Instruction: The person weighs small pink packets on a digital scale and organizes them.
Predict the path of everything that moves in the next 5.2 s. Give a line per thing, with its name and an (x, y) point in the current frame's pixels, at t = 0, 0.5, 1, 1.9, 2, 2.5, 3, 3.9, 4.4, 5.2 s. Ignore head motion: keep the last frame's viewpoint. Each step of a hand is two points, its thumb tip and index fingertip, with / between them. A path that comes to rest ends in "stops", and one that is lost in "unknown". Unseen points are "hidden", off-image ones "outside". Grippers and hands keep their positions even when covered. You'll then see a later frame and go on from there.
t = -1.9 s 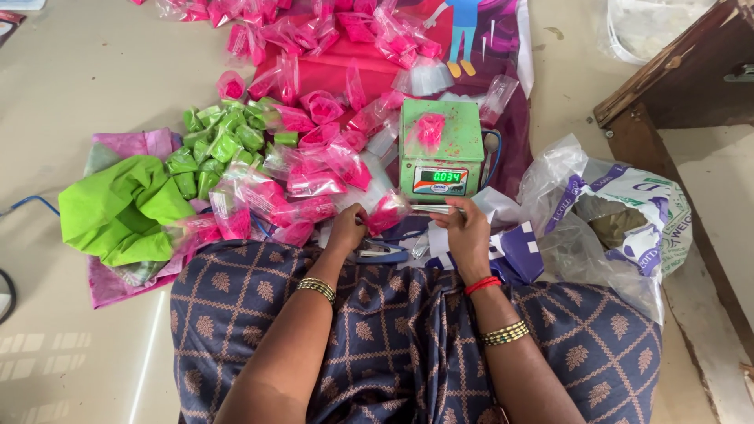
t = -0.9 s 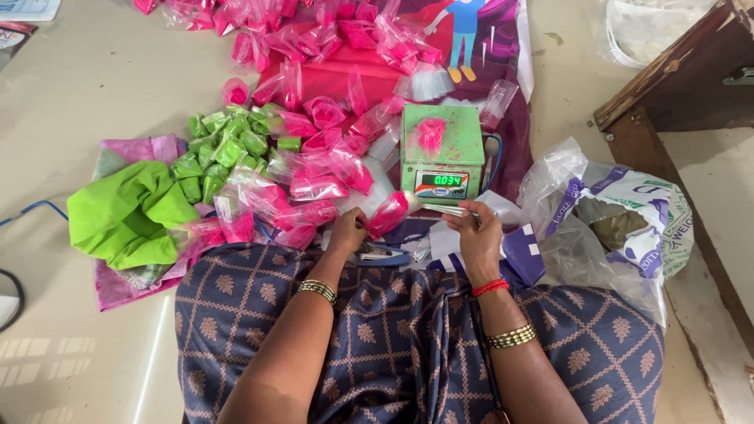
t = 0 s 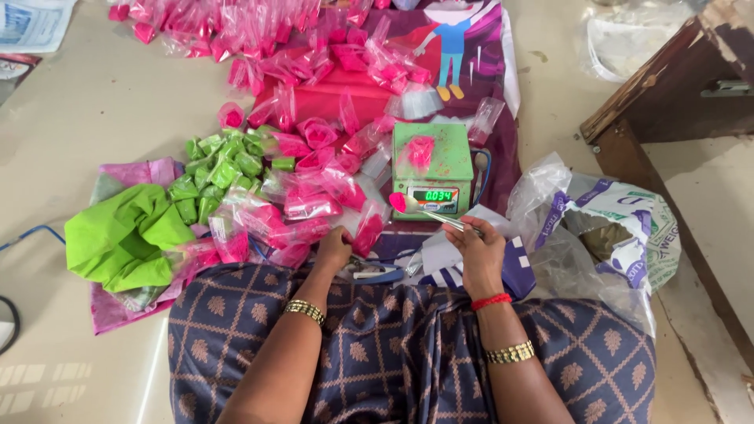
metal spoon: (434, 214) (493, 182) (490, 182) (491, 171) (487, 171) (472, 161) (468, 158) (464, 157) (466, 161) (479, 172)
clear packet of pink powder: (418, 152) (418, 152) (418, 152) (431, 159) (433, 160) (437, 154) (433, 149) (434, 146) (431, 150) (429, 150)
left hand: (348, 247)/(349, 241) (396, 177)/(394, 152) (400, 155)/(405, 146) (425, 146)/(437, 148) (426, 149)/(437, 149) (430, 150)/(441, 141) (429, 144)/(439, 135) (428, 141)/(441, 133) (404, 163)/(411, 152) (358, 207)/(365, 199)
right hand: (467, 224)/(462, 220) (532, 202)/(527, 198) (531, 198)/(524, 194) (537, 182)/(527, 178) (530, 180)/(520, 178) (497, 167)/(491, 162) (490, 166)/(486, 161) (482, 165)/(481, 158) (486, 170)/(483, 163) (501, 180)/(499, 176)

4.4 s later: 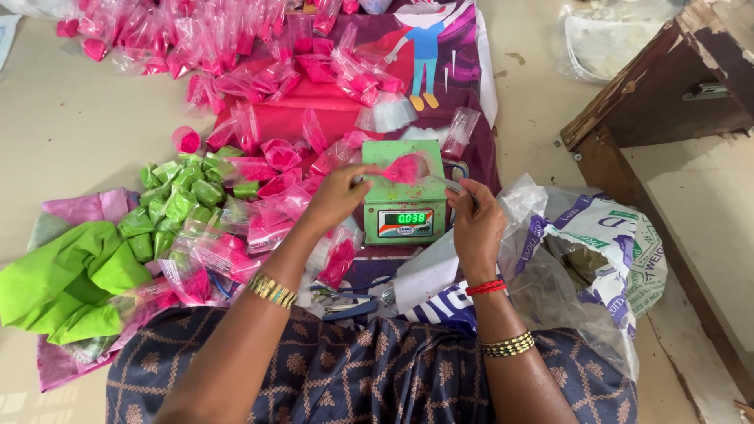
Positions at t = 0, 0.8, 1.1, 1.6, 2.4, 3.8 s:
metal spoon: (442, 180) (457, 191) (453, 189) (461, 185) (448, 185) (384, 217)
open clear packet of pink powder: (338, 260) (338, 260) (338, 260) (338, 260) (338, 260) (344, 243)
left hand: (374, 184)/(382, 171) (327, 232)/(335, 222) (328, 233)/(337, 224) (330, 233)/(337, 223) (331, 234)/(337, 224) (345, 270)/(323, 241)
right hand: (464, 190)/(461, 182) (481, 201)/(478, 195) (475, 199)/(473, 191) (481, 197)/(479, 190) (475, 198)/(469, 192) (409, 218)/(403, 209)

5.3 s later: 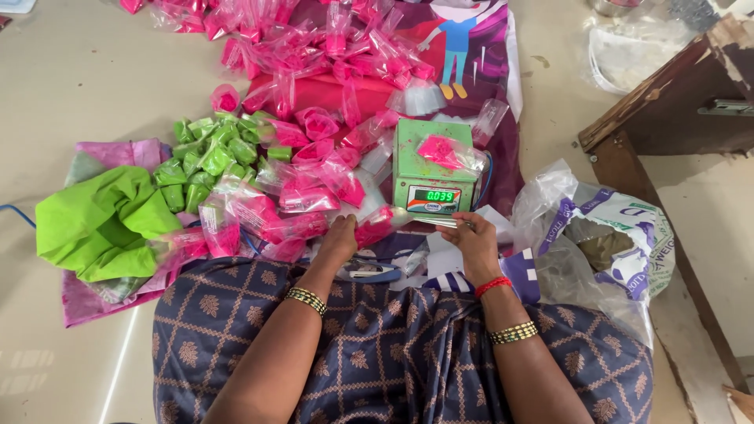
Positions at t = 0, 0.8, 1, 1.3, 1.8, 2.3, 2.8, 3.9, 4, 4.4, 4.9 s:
metal spoon: (426, 218) (523, 197) (521, 195) (502, 187) (485, 173) (506, 194) (465, 210) (410, 223) (408, 224) (403, 227) (412, 235)
left hand: (351, 239)/(353, 225) (348, 242)/(352, 226) (349, 241)/(352, 224) (347, 243)/(351, 226) (346, 241)/(349, 224) (346, 242)/(349, 227) (343, 239)/(351, 224) (342, 237)/(349, 222) (343, 237)/(349, 223) (349, 209)/(358, 196) (440, 195)/(444, 189)
right hand: (459, 219)/(452, 216) (559, 219)/(554, 214) (553, 214)/(549, 210) (532, 201)/(529, 195) (503, 196)/(501, 182) (543, 217)/(541, 210) (511, 216)/(504, 209) (442, 220)/(433, 218) (441, 220)/(433, 218) (419, 228)/(414, 217) (428, 234)/(423, 223)

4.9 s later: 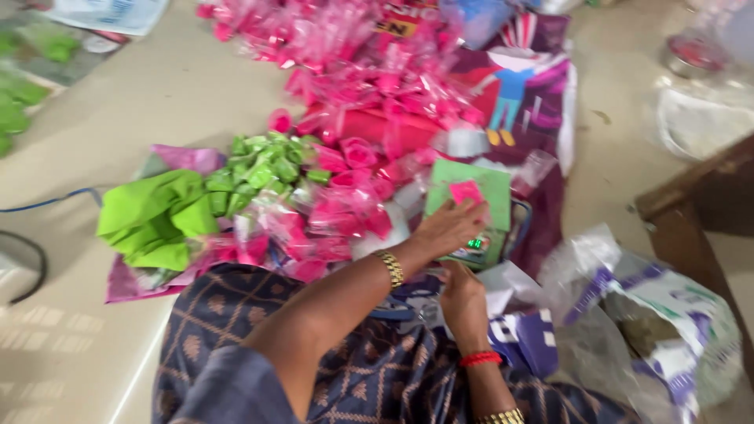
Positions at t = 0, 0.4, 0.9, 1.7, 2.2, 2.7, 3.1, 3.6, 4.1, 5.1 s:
metal spoon: (434, 271) (434, 267) (431, 262) (421, 246) (455, 238) (533, 232) (532, 233) (569, 205) (574, 207) (475, 229)
clear packet of pink powder: (467, 196) (459, 178) (377, 148) (291, 117) stops
clear packet of pink powder: hidden hidden hidden hidden hidden hidden hidden (477, 167) (469, 180) (462, 182)
left hand: (469, 234)/(474, 228) (459, 151)/(456, 151) (273, 71)/(272, 71) (331, 170)/(337, 160) (390, 188)/(396, 180) (401, 121)/(397, 114) (397, 103)/(402, 102) (463, 157)/(465, 157) (450, 204)/(458, 199) (380, 258)/(374, 233)
right hand: (450, 273)/(446, 261) (453, 271)/(446, 255) (455, 266)/(452, 256) (439, 261)/(434, 246) (484, 259)/(481, 244) (580, 280)/(580, 265) (575, 278)/(574, 263) (612, 247)/(611, 239) (615, 247)/(612, 236) (525, 240)/(519, 229)

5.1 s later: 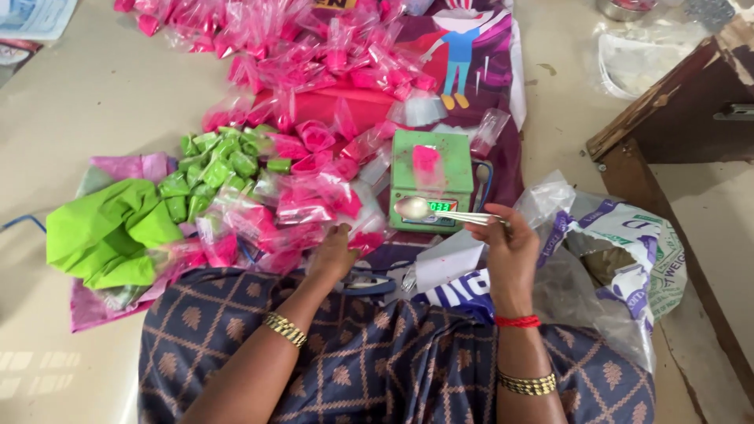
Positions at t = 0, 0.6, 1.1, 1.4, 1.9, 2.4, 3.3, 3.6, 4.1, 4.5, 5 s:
metal spoon: (445, 213) (400, 234) (395, 239) (400, 240) (408, 241) (427, 243) (481, 219) (479, 205) (479, 199) (479, 234) (400, 242)
left hand: (357, 252)/(347, 228) (349, 255)/(350, 238) (345, 251)/(350, 239) (344, 251)/(351, 234) (344, 254)/(351, 239) (347, 253)/(351, 240) (352, 257)/(351, 240) (351, 263)/(351, 248) (350, 259)/(350, 245) stops
right hand: (493, 217)/(488, 208) (425, 228)/(417, 222) (426, 233)/(419, 229) (435, 235)/(427, 232) (443, 238)/(437, 234) (466, 244)/(459, 241) (519, 238)/(513, 234) (501, 222)/(500, 214) (500, 223)/(502, 210) (533, 245)/(530, 235) (422, 239)/(418, 233)

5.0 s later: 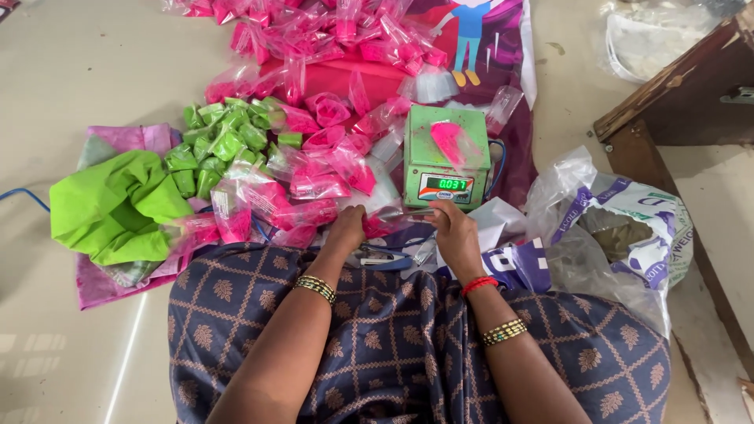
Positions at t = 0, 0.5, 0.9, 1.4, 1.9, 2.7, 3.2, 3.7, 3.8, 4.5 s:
metal spoon: (415, 213) (415, 218) (416, 219) (416, 218) (417, 220) (474, 212) (507, 189) (499, 169) (507, 174) (492, 208)
right hand: (437, 210)/(432, 205) (441, 212)/(433, 210) (444, 214)/(436, 210) (448, 215)/(440, 212) (447, 214)/(440, 212) (520, 229)/(514, 225) (546, 210)/(541, 204) (514, 198)/(515, 180) (526, 200)/(529, 186) (538, 229)/(533, 221)

